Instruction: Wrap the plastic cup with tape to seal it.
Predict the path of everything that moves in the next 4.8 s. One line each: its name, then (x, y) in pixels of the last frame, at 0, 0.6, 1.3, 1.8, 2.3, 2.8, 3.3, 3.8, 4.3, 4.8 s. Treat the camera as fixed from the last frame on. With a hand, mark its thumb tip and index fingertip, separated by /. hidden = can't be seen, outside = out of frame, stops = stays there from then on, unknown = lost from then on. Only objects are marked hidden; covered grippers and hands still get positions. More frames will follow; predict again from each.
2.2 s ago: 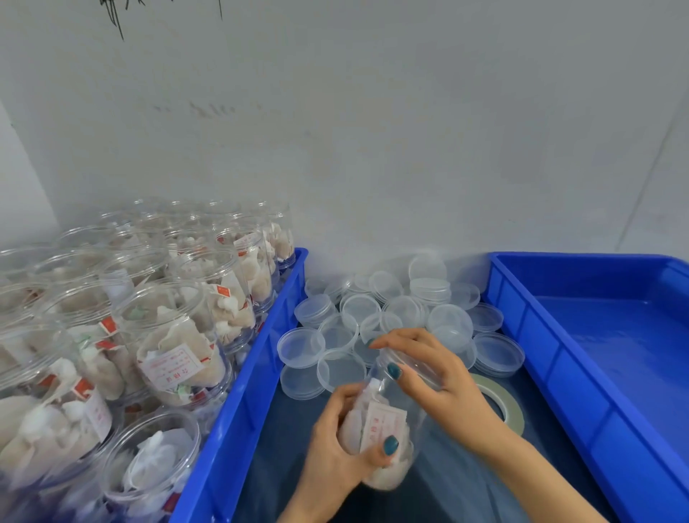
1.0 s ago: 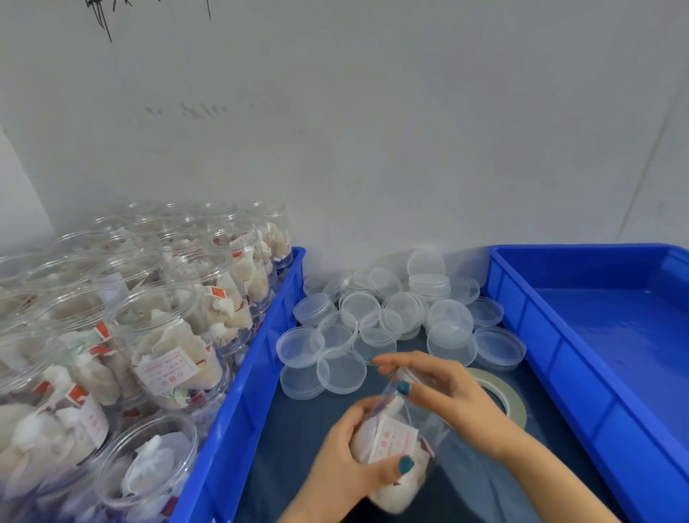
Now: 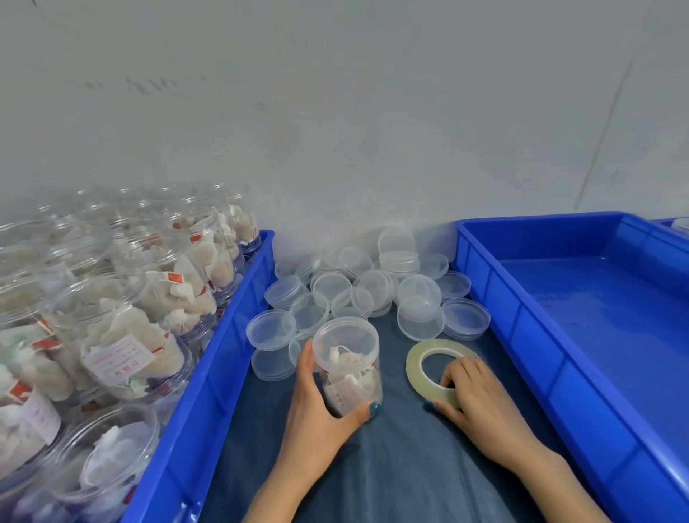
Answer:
roll of yellowish clear tape: (444, 371) (427, 392) (406, 394) (410, 402) (411, 396) (407, 397) (417, 388) (407, 405) (405, 396) (404, 399)
left hand: (374, 408)/(320, 339) (422, 392)/(392, 328) (374, 378)/(370, 347) (374, 401)/(369, 385) (370, 400)/(365, 389) (367, 392)/(363, 385) (347, 377)/(348, 379) (374, 410)/(369, 357) (369, 399)/(367, 378) (361, 383)/(359, 382)
right hand: (428, 394)/(445, 387) (436, 427)/(422, 428) (406, 432)/(398, 427) (395, 423)/(392, 447) (405, 423)/(397, 423) (394, 428)/(389, 424) (408, 411)/(394, 411) (394, 421)/(380, 470) (406, 404)/(389, 425) (404, 418)/(388, 427)

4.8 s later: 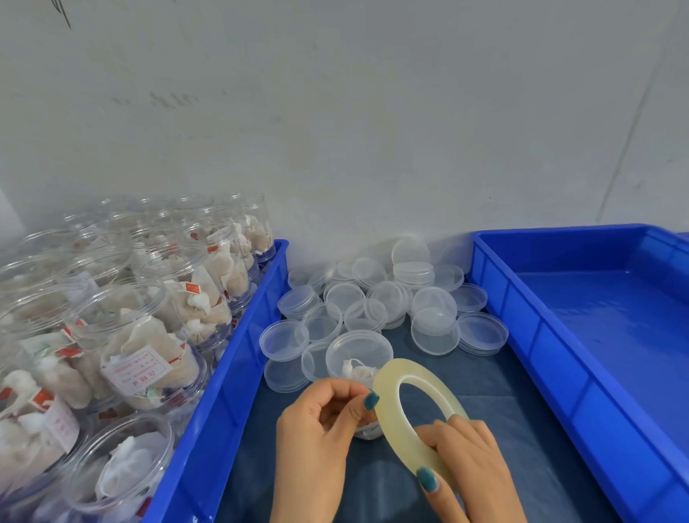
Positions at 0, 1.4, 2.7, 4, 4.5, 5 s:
roll of yellowish clear tape: (422, 421) (444, 466) (446, 446) (437, 353) (423, 355) (423, 353)
left hand: (377, 402)/(374, 400) (412, 428)/(408, 417) (407, 433)/(390, 454) (323, 400)/(323, 404) (336, 399)/(334, 401) (333, 386)/(332, 376)
right hand: (421, 441)/(404, 447) (438, 385)/(439, 442) (436, 422)/(446, 444) (393, 373)/(442, 381) (400, 381)/(425, 370) (398, 375)/(428, 374)

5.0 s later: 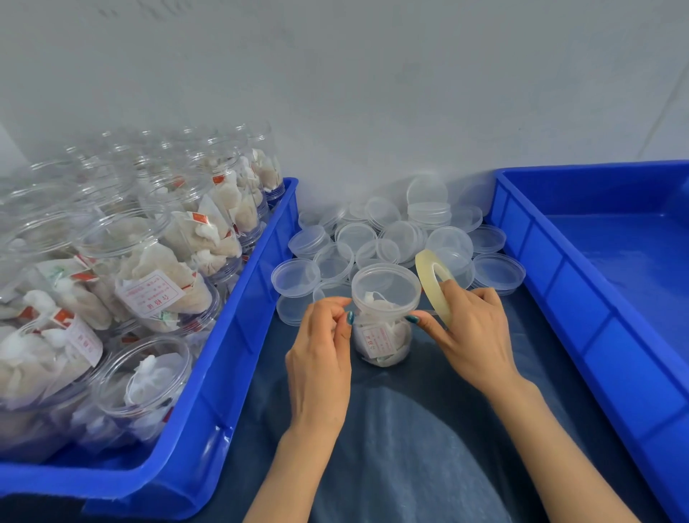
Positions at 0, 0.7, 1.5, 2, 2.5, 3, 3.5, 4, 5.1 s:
clear plastic cup of tea bags: (383, 324) (384, 321) (381, 338) (382, 344) (380, 351) (360, 350) (354, 351) (374, 356) (372, 355)
translucent round plastic lid: (385, 289) (388, 284) (390, 286) (385, 285) (386, 293) (366, 290) (356, 290) (380, 292) (369, 314)
roll of yellowish clear tape: (437, 287) (435, 290) (461, 284) (445, 291) (436, 306) (423, 301) (426, 300) (428, 300) (446, 300)
left hand: (345, 315)/(344, 307) (343, 315)/(340, 285) (406, 329)/(360, 275) (392, 326)/(367, 286) (415, 354)/(380, 288) (374, 335)/(359, 287) (361, 329)/(353, 290) (364, 320)/(383, 307) (421, 343)/(372, 280)
right hand: (410, 307)/(441, 308) (412, 309)/(432, 307) (432, 289)/(466, 319) (420, 291)/(422, 289) (407, 308)/(391, 281) (412, 302)/(392, 288) (425, 298)/(402, 282) (411, 294)/(383, 282) (404, 327)/(401, 315)

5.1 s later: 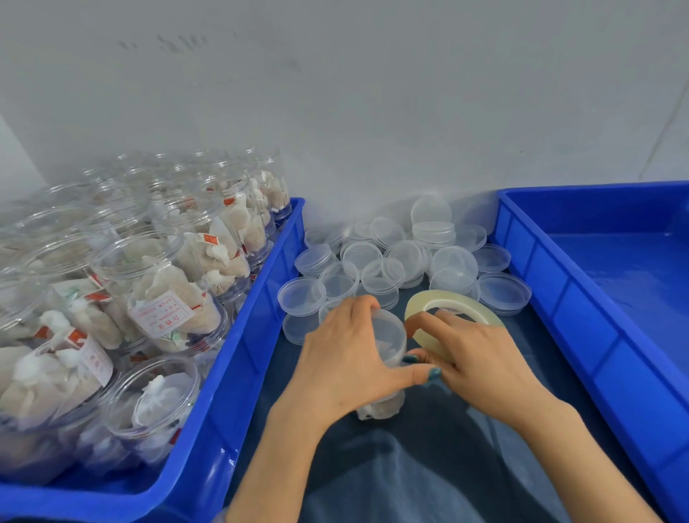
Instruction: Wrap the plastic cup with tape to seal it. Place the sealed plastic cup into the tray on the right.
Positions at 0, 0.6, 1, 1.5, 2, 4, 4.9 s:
clear plastic cup of tea bags: (379, 377) (373, 372) (375, 364) (380, 354) (380, 332) (632, 290) (632, 290)
translucent round plastic lid: (376, 335) (368, 331) (375, 322) (377, 311) (376, 294) (638, 268) (638, 268)
roll of yellowish clear tape: (452, 321) (431, 302) (439, 290) (447, 298) (438, 321) (504, 317) (504, 317)
clear plastic cup of tea bags: (160, 293) (160, 293) (160, 293) (160, 293) (160, 293) hidden (272, 255)
left hand: (427, 366)/(378, 301) (401, 354)/(394, 301) (408, 339)/(400, 299) (410, 321)/(396, 294) (389, 268)/(382, 267) unknown
right hand: (410, 349)/(407, 336) (409, 344)/(405, 350) (414, 338)/(408, 339) (427, 314)/(410, 300) (393, 362)/(397, 302) unknown

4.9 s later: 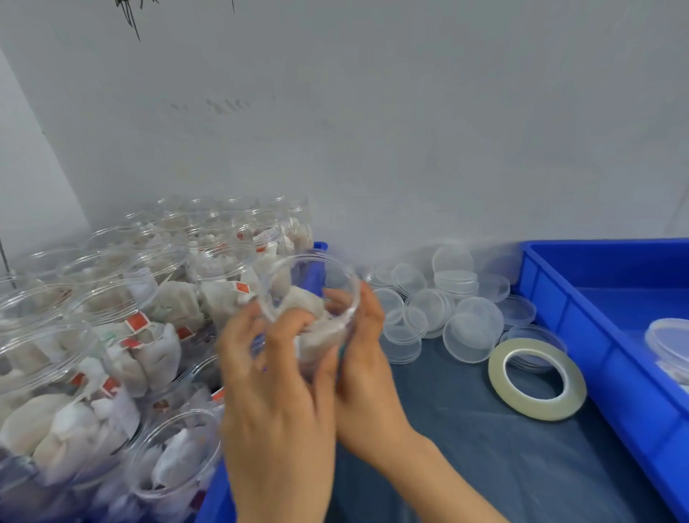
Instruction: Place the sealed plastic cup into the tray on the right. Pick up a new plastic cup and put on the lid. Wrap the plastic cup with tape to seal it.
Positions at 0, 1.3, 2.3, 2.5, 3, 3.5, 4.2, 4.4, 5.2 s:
roll of yellowish clear tape: (536, 377) (536, 377) (536, 377) (536, 377) (536, 377) (536, 377) (532, 370) (514, 341) (486, 328)
clear plastic cup of tea bags: (309, 313) (413, 362) (430, 339) (433, 344) (429, 370) (469, 389) (439, 378) (445, 369) (445, 369)
translucent round plastic lid: hidden (357, 321) (400, 320) (400, 324) (385, 350) (428, 341) (441, 341) stops
left hand: (342, 354)/(312, 320) (325, 300)/(351, 313) (391, 302)/(394, 313) (400, 303)/(394, 300) (397, 308)/(402, 338) (446, 352)/(435, 326) (473, 362)/(448, 316) (467, 346)/(458, 318) (474, 340)/(478, 323)
right hand: (291, 360)/(356, 279) (393, 402)/(417, 337) (410, 385)/(431, 324) (411, 388)/(430, 325) (411, 390)/(435, 343) (470, 371)/(430, 379) (492, 379)/(516, 383) (512, 342)/(505, 348) (482, 356)/(473, 334)

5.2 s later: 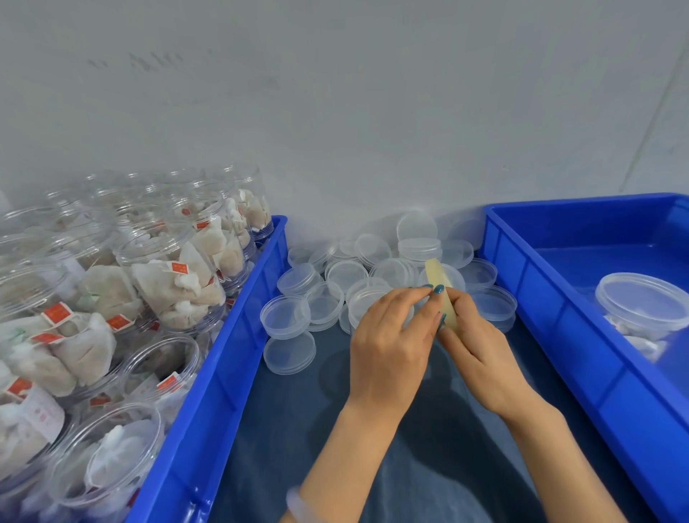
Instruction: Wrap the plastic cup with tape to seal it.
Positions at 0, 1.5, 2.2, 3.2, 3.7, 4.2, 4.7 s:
roll of yellowish clear tape: (441, 294) (446, 319) (396, 386) (371, 382) (365, 381) stops
left hand: (429, 307)/(433, 290) (413, 268)/(425, 292) (394, 331)/(395, 338) (369, 356)/(359, 332) (362, 356)/(356, 327) (350, 332)/(348, 330) (350, 341)/(351, 345)
right hand: (438, 323)/(430, 301) (484, 290)/(461, 317) (396, 331)/(385, 374) (366, 369)/(337, 358) (367, 372)/(347, 377) (369, 369)/(343, 368) (365, 368)/(347, 382)

